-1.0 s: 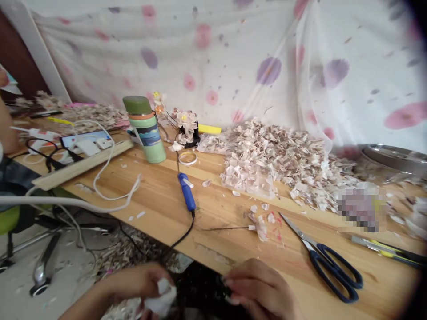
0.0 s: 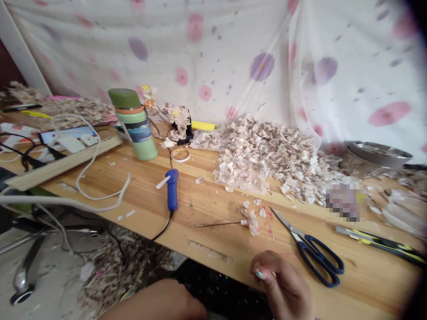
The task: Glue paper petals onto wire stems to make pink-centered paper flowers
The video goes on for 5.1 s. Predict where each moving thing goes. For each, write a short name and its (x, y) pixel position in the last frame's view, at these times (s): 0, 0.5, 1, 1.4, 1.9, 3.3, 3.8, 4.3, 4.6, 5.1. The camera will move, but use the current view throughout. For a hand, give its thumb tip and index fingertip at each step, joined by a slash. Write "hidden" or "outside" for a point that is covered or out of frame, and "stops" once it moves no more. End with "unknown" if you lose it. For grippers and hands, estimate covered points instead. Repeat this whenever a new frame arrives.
pink-centered paper flower on wire stem: (252, 221) (252, 223) (257, 241) (263, 227) (238, 216) (227, 218) (231, 221) (242, 198) (250, 199) (255, 203)
pale paper petal: hidden hidden hidden hidden hidden (250, 172) (292, 234) (281, 228) (271, 216) (270, 217)
right hand: (260, 268)/(258, 278) (299, 264)/(295, 265) (276, 253)/(281, 239) (261, 245)/(266, 231) (245, 238)/(239, 226) (254, 172)/(253, 176) (308, 243)/(303, 241) (299, 234)/(291, 234) (286, 221)/(286, 220) (283, 227)/(278, 222)

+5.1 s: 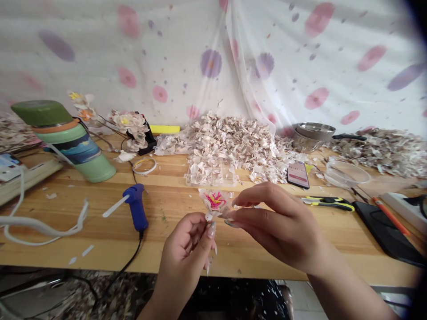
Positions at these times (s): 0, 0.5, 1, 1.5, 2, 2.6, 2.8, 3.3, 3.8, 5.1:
pink-centered paper flower on wire stem: (216, 203) (216, 205) (216, 207) (219, 209) (219, 221) (232, 243) (234, 244) (232, 247) (228, 253) (228, 231)
pale paper petal: (225, 214) (225, 215) (227, 219) (230, 217) (236, 238) (258, 240) (259, 240) (259, 247) (252, 244) (242, 210)
left hand: (217, 223)/(211, 223) (211, 223)/(216, 222) (206, 225)/(212, 218) (207, 228)/(213, 220) (201, 235)/(214, 229) (209, 245)/(229, 245) (208, 247)/(230, 247) (217, 240)/(224, 263) (223, 235)/(230, 249) (220, 232)/(233, 231)
right hand: (238, 219)/(232, 217) (235, 219)/(230, 216) (234, 223)/(232, 225) (236, 223)/(234, 220) (237, 224)/(252, 230) (247, 242)/(235, 237) (248, 240)/(237, 236) (250, 249)/(239, 242) (245, 250)/(232, 243) (241, 200)/(240, 221)

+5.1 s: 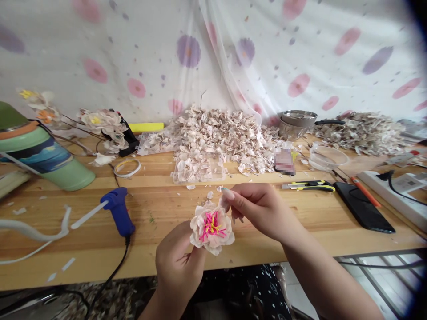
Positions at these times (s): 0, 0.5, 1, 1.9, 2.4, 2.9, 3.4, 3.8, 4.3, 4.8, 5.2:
pink-centered paper flower on wire stem: (211, 227) (212, 225) (212, 224) (213, 225) (214, 224) (213, 225) (214, 226) (214, 226) (215, 225) (216, 224) (205, 213)
left hand: (205, 228)/(218, 225) (206, 227)/(216, 221) (204, 229)/(215, 225) (205, 228)/(218, 225) (206, 227)/(219, 221) (206, 228)/(219, 227) (206, 228)/(219, 221) (206, 229)/(220, 224) (211, 229)/(220, 222) (216, 229)/(219, 230) (218, 233)/(216, 242)
right hand: (221, 194)/(224, 215) (220, 195)/(228, 226) (215, 193)/(227, 218) (229, 183)/(228, 223) (230, 180)/(225, 222) (231, 183)/(223, 221) (232, 184)/(223, 222) (231, 186)/(230, 226) (225, 199)/(232, 228) (229, 193)/(235, 228) (226, 192)/(222, 218)

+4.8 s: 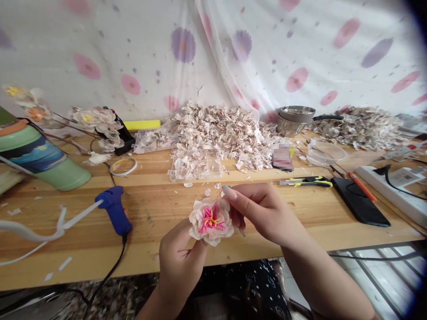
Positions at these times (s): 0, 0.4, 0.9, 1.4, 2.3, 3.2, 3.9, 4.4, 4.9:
pink-centered paper flower on wire stem: (211, 220) (200, 210) (202, 201) (206, 206) (207, 209) (197, 211) (152, 258) (122, 256) (152, 212)
pale paper petal: hidden hidden hidden hidden (221, 198) (218, 224) stops
blue hot glue gun: (116, 210) (116, 210) (116, 210) (116, 210) (116, 210) (116, 210) (80, 223) (96, 198) hidden
left hand: (211, 226)/(215, 227) (213, 229)/(211, 239) (207, 225)/(209, 235) (212, 228)/(211, 234) (209, 231)/(209, 236) (197, 233)/(197, 240) (144, 306)/outside (113, 299)/outside (152, 228)/(163, 245)
right hand: (222, 190)/(230, 224) (220, 188)/(217, 214) (212, 207)/(205, 211) (214, 219)/(204, 214) (224, 205)/(222, 196) (220, 218)/(220, 218) (110, 238)/(132, 231) (125, 202)/(129, 207) (190, 264)/(199, 247)

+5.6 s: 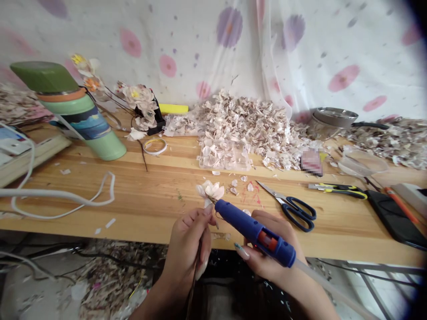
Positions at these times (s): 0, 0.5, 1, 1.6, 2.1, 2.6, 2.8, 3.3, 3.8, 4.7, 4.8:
pink-centered paper flower on wire stem: (210, 193) (210, 193) (209, 192) (208, 191) (171, 195) (181, 195) (186, 194) (220, 191) (231, 194) (233, 200) (232, 200)
pale paper petal: (247, 212) (247, 212) (247, 212) (247, 212) (247, 212) (247, 212) (247, 212) (248, 218) (250, 200) (235, 197) (235, 197)
blue hot glue gun: (257, 233) (256, 235) (258, 235) (258, 229) (198, 158) (176, 170) (179, 177) stops
left hand: (213, 207)/(212, 227) (214, 206)/(213, 227) (213, 205)/(212, 225) (211, 203)/(210, 224) (182, 212)/(183, 235) (193, 213)/(190, 230) (197, 212)/(194, 230) (224, 202)/(221, 223) (239, 225)/(231, 217) (238, 228)/(234, 228) (240, 227)/(234, 229)
right hand: (231, 248)/(248, 252) (229, 248)/(253, 252) (232, 247)/(256, 251) (236, 238)/(251, 243) (184, 161)/(187, 166) (186, 170)/(198, 160) (214, 165)/(217, 160) (252, 222)/(250, 216) (251, 202)/(255, 197) (244, 192)/(242, 190) (244, 192)/(241, 191)

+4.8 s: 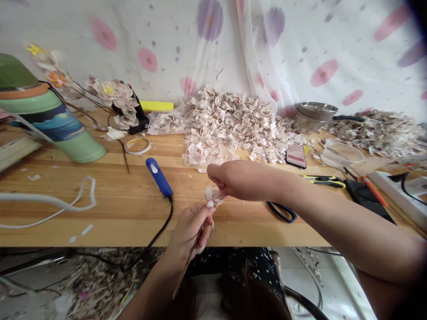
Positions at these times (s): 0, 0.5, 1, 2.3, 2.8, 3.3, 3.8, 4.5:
pink-centered paper flower on wire stem: (213, 196) (214, 197) (211, 193) (219, 206) (213, 213) (221, 234) (223, 197) (224, 202)
pale paper petal: (218, 194) (220, 195) (217, 190) (230, 203) (235, 215) (249, 224) (233, 194) (234, 200)
left hand: (220, 224)/(214, 225) (217, 226)/(213, 224) (210, 212)/(211, 220) (222, 222)/(212, 243) (216, 230)/(213, 249) (224, 233)/(211, 243) (222, 217)/(223, 238) (224, 221)/(223, 241)
right hand: (226, 188)/(222, 187) (223, 187)/(217, 185) (231, 198)/(223, 195) (238, 219)/(231, 211) (250, 225)/(246, 216) (250, 219)/(246, 211) (238, 221)/(229, 208) (239, 224)/(230, 212)

